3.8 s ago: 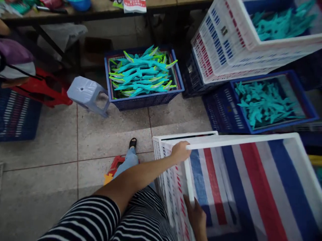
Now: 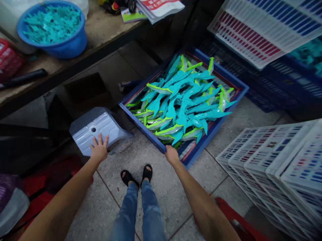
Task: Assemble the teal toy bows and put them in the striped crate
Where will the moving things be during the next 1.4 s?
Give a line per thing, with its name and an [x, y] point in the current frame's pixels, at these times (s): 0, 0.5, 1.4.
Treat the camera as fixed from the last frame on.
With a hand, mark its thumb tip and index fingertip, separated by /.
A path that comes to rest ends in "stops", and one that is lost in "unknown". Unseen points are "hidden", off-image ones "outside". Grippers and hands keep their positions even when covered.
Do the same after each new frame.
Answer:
pale blue plastic stool: [97, 133] [96, 137] [100, 161]
blue crate of teal and green toy bows: [184, 107] [185, 124] [174, 119]
left hand: [106, 151]/[106, 136] [101, 154]/[102, 137] [139, 189]/[138, 183]
right hand: [167, 151]/[165, 148] [191, 192]/[185, 185] [187, 212]/[183, 206]

